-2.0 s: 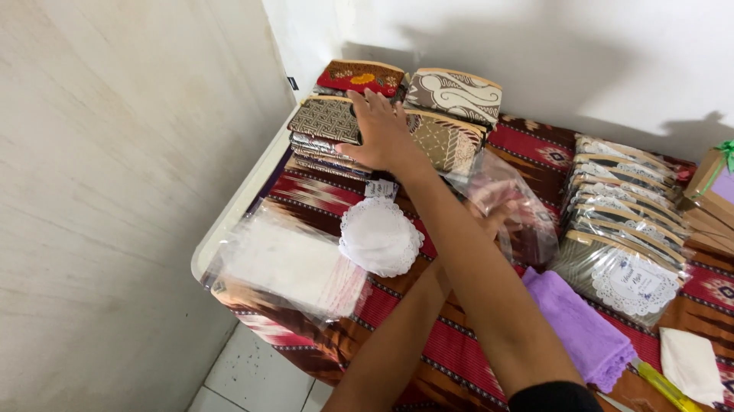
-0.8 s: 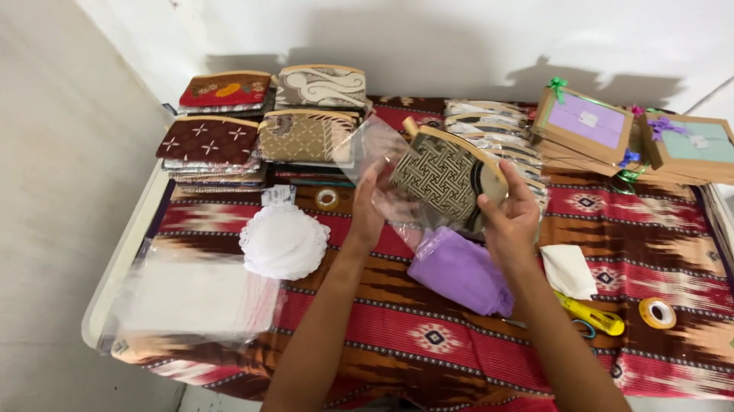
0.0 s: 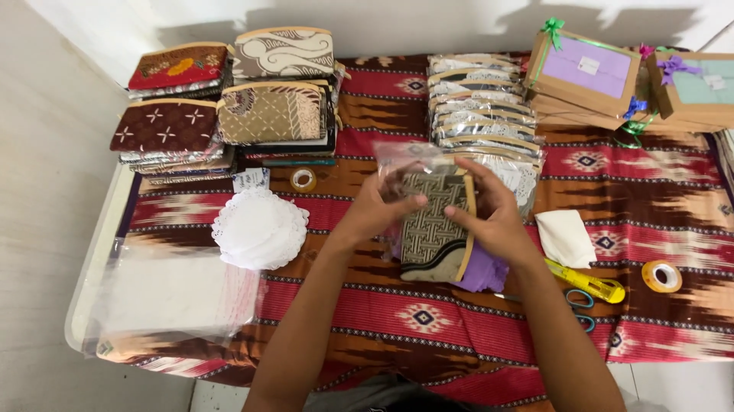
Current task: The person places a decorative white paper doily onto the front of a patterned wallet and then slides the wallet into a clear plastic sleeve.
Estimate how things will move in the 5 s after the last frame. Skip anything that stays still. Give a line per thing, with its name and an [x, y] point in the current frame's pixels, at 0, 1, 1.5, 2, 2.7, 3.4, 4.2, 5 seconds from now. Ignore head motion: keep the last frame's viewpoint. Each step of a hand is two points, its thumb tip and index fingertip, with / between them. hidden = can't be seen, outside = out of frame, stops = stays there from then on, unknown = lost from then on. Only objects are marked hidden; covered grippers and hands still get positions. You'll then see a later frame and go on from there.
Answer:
beige and black geometric-patterned wallet: [437, 224] [456, 233] [441, 229] [433, 228] [435, 227] stops
clear plastic sleeve: [411, 183] [402, 174] [402, 170] [401, 162] [419, 165] [418, 161] [418, 167] [421, 166]
left hand: [423, 209]/[419, 173] [388, 166]/[381, 157] [389, 163]/[383, 158] [401, 161]/[395, 161] [422, 186]/[412, 158] [413, 178]/[406, 160] [419, 182]/[413, 158] [420, 186]/[410, 160]
right hand: [441, 213]/[455, 156] [463, 191]/[459, 185] [454, 192]/[447, 184] [441, 202]/[439, 195] [441, 197]/[442, 199] [440, 201]/[450, 172] [439, 202]/[450, 182] [440, 197]/[461, 168]

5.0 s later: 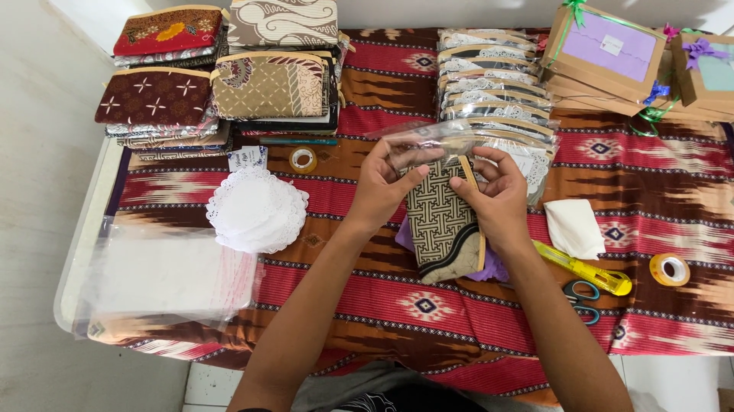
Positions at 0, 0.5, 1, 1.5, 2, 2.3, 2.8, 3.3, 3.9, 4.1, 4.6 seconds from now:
beige and black geometric-patterned wallet: [445, 219] [442, 218] [441, 214] [442, 203] [438, 187] [432, 184] [428, 172] [431, 167] [462, 154] [455, 155] [426, 169]
clear plastic sleeve: [431, 148] [434, 152] [432, 152] [438, 145] [433, 141] [425, 139] [424, 137] [432, 137] [465, 128] [458, 126] [428, 133]
left hand: [429, 169]/[420, 141] [433, 166]/[426, 139] [436, 175]/[422, 144] [435, 175]/[413, 135] [424, 155]/[417, 139] [410, 148]/[405, 141] [408, 152]/[401, 139] [411, 159]/[406, 138] [458, 228]/[444, 114] [442, 245]/[436, 135] [428, 245]/[408, 140]
right hand: [449, 182]/[472, 151] [453, 181]/[472, 156] [454, 179]/[474, 156] [464, 172]/[486, 153] [458, 181]/[474, 143] [442, 238]/[466, 137] [433, 246]/[467, 138] [432, 238]/[476, 136] [456, 228]/[511, 134] [443, 234]/[505, 138] [432, 239]/[454, 147]

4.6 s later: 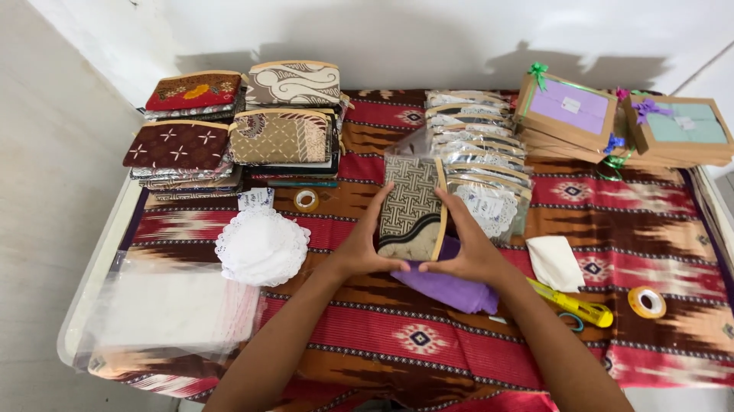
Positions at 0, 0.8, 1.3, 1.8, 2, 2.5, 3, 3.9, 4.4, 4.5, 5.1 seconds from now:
left hand: [414, 276]/[396, 183] [412, 281]/[401, 193] [417, 276]/[404, 196] [418, 276]/[405, 198] [418, 277]/[406, 199] [416, 276]/[405, 199] [416, 276]/[405, 198] [415, 276]/[405, 200] [411, 280]/[397, 197] stops
right hand: [419, 272]/[435, 189] [429, 286]/[442, 195] [432, 276]/[444, 195] [433, 274]/[446, 198] [434, 272]/[446, 198] [433, 272]/[445, 199] [433, 275]/[446, 203] [431, 274]/[444, 204] stops

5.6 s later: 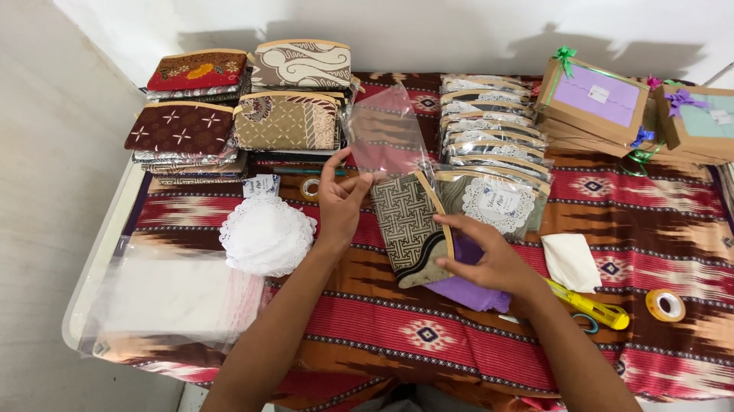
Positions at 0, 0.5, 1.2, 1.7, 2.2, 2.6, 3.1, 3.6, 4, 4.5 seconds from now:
beige and black geometric-patterned wallet: [412, 228] [419, 221] [439, 213] [436, 212] [434, 213] [430, 210] [444, 204] [439, 198] [440, 194] [441, 185]
clear plastic sleeve: [395, 160] [409, 157] [445, 152] [444, 148] [439, 150] [434, 156] [445, 155] [437, 169] [438, 166] [440, 164]
left hand: [369, 175]/[350, 148] [395, 197]/[376, 161] [415, 209]/[406, 174] [414, 205]/[405, 176] [416, 207]/[406, 178] [410, 203]/[401, 177] [433, 256]/[426, 181] [427, 255]/[418, 177] [427, 250]/[421, 181] [432, 241]/[426, 189]
right hand: [438, 264]/[431, 214] [446, 235]/[464, 202] [464, 217]/[480, 179] [463, 214]/[477, 173] [463, 217]/[478, 178] [463, 215]/[475, 181] [472, 211]/[471, 196] [450, 261]/[467, 185] [445, 253]/[466, 184] [444, 241]/[467, 186]

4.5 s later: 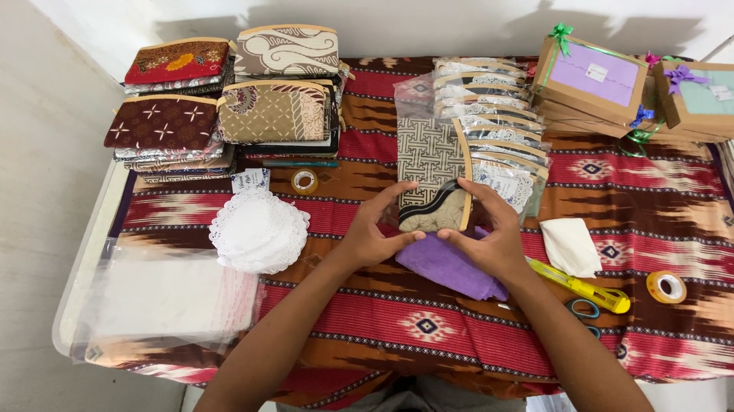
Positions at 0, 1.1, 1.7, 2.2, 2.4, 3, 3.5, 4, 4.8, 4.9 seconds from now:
beige and black geometric-patterned wallet: [434, 175] [436, 173] [436, 162] [434, 168] [431, 169] [431, 163] stops
right hand: [438, 233]/[460, 176] [437, 232]/[459, 178] [438, 219]/[459, 183] [439, 226]/[456, 190] [437, 232]/[457, 179] [442, 221]/[454, 192] [442, 218]/[457, 178] [442, 223]/[458, 178] [443, 217]/[453, 191] [443, 217]/[453, 194]

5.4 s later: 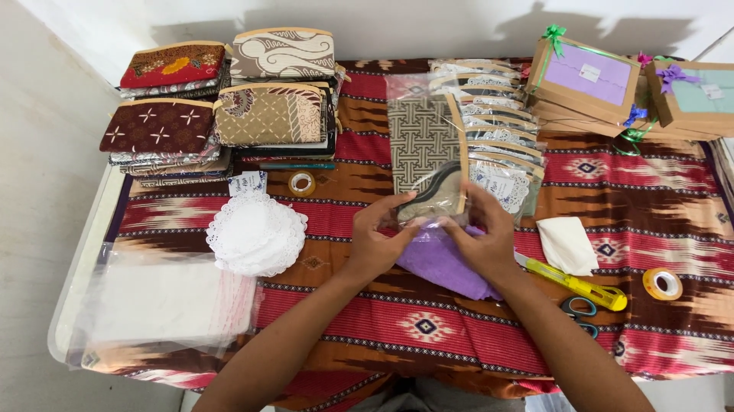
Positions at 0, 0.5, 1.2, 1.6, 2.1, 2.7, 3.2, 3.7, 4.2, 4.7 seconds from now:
beige and black geometric-patterned wallet: [428, 157] [437, 162] [430, 163] [427, 162] [418, 164] [428, 160] [426, 161] [426, 158] [424, 164] [414, 163]
clear plastic sleeve: [427, 156] [436, 165] [430, 164] [427, 167] [420, 174] [428, 170] [427, 172] [426, 170] [425, 177] [417, 181]
left hand: [423, 227]/[415, 193] [426, 226]/[418, 181] [427, 224]/[418, 191] [425, 221]/[416, 192] [422, 220]/[413, 185] [418, 216]/[414, 183] [423, 220]/[416, 192] [421, 215]/[415, 188] [418, 218]/[414, 190] [370, 185]/[370, 157]
right hand: [439, 220]/[460, 182] [437, 224]/[448, 194] [433, 219]/[444, 197] [435, 216]/[445, 201] [434, 219]/[445, 182] [435, 214]/[440, 191] [439, 212]/[445, 199] [439, 206]/[445, 196] [436, 205]/[443, 199] [435, 220]/[443, 195]

